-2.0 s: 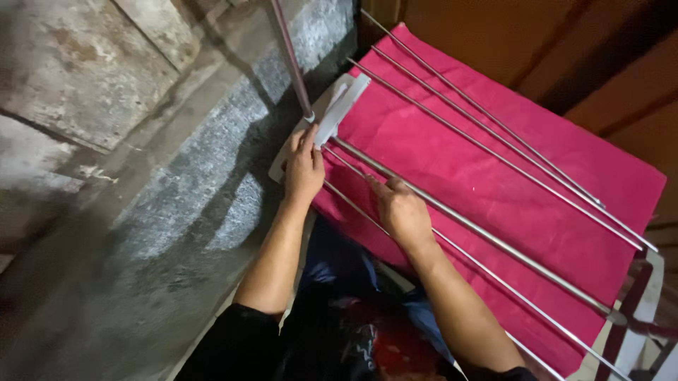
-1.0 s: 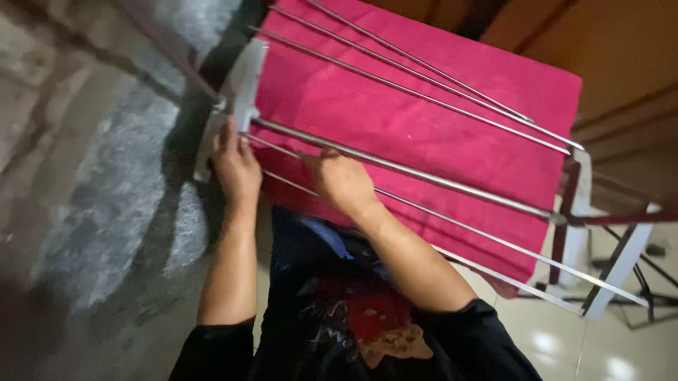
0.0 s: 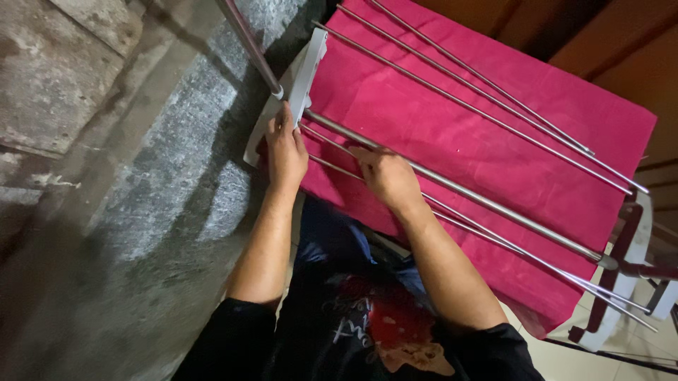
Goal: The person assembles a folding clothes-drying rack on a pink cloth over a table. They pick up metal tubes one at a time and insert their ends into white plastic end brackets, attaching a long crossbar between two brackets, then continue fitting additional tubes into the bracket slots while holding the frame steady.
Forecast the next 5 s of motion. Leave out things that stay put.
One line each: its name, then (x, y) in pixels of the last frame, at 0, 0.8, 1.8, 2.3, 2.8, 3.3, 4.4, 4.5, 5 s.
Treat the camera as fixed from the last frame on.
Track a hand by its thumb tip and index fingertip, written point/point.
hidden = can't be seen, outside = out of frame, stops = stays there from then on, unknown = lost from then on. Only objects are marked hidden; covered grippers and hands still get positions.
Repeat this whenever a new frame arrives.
thin metal tube: (466, 220) (473, 216) (474, 206) (466, 229) (477, 217) (475, 222) (468, 206) (472, 204) (462, 210)
white plastic end bracket: (301, 87) (301, 90) (300, 95) (301, 97) (304, 98) (308, 99) (318, 94) (322, 90) (342, 96)
white plastic end bracket: (665, 300) (665, 300) (665, 300) (665, 300) (665, 300) (665, 300) outside outside outside
thin metal tube: (471, 231) (471, 231) (471, 231) (471, 231) (471, 231) (471, 231) (524, 253) (530, 253) (495, 249)
left hand: (297, 131)/(284, 101) (300, 133)/(281, 104) (298, 133)/(287, 108) (299, 134)/(289, 111) (301, 134)/(290, 109) (301, 133)/(293, 109) (299, 128)/(298, 108) (300, 128)/(301, 106) (318, 136)/(298, 97)
right hand: (362, 160)/(351, 147) (358, 158)/(350, 147) (357, 154)/(349, 138) (345, 152)/(342, 155) (349, 153)/(350, 145) (338, 147)/(339, 149) outside/(671, 307) outside/(665, 310) outside/(676, 314)

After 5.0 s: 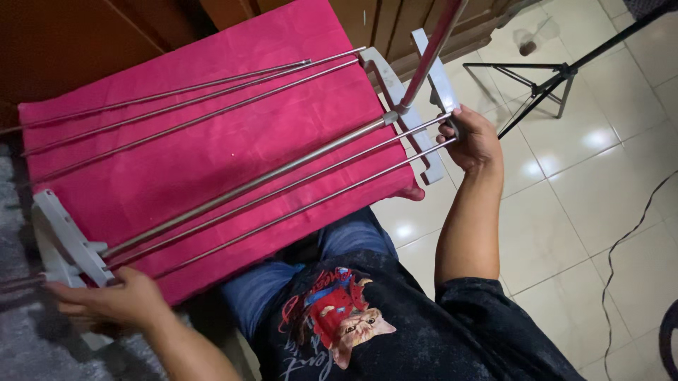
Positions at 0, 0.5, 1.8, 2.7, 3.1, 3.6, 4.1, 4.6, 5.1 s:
thin metal tube: (284, 189) (286, 190) (283, 187) (274, 194) (276, 198) (279, 203) stops
white plastic end bracket: (76, 243) (73, 244) (73, 244) (73, 244) (73, 244) (36, 273) (54, 271) (42, 278) (35, 282)
white plastic end bracket: (440, 83) (452, 88) (468, 78) (450, 88) (445, 98) (434, 111) (434, 97) (425, 104) (398, 137)
thin metal tube: (305, 207) (294, 215) (292, 211) (282, 221) (287, 225) (296, 227) (299, 225) (304, 226) (304, 226)
left hand: (116, 278)/(46, 284) (440, 135)/(434, 119) (447, 124)/(441, 123) (448, 137)/(439, 135) (441, 143)/(436, 128) (55, 278)/(20, 272) (74, 297)/(54, 289) (83, 284)/(48, 296) (80, 288)/(37, 288)
right hand: (457, 109)/(447, 105) (466, 118)/(454, 108) (476, 109)/(459, 112) (459, 103)/(448, 118) (457, 107)/(446, 119) (445, 115)/(445, 119) (452, 112)/(450, 111) (453, 110)/(456, 102) (258, 123)/(252, 115)

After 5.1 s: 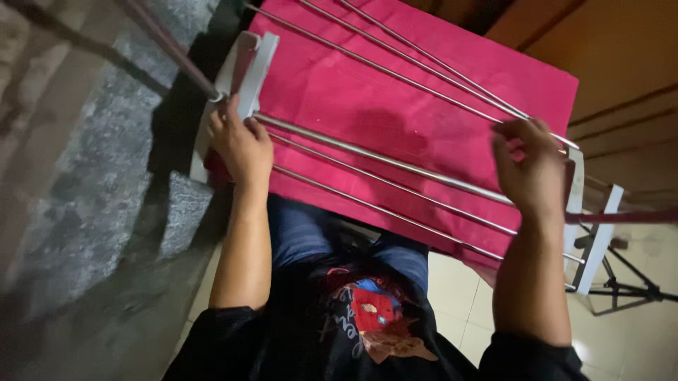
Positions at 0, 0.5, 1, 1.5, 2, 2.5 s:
thin metal tube: (408, 78) (407, 83) (442, 97) (467, 168) (456, 190) (445, 194)
right hand: (498, 139)/(498, 130) (415, 87)/(423, 82) (413, 77)/(414, 67) (445, 161)/(450, 153) (438, 185)/(442, 181) (431, 192)/(434, 186)

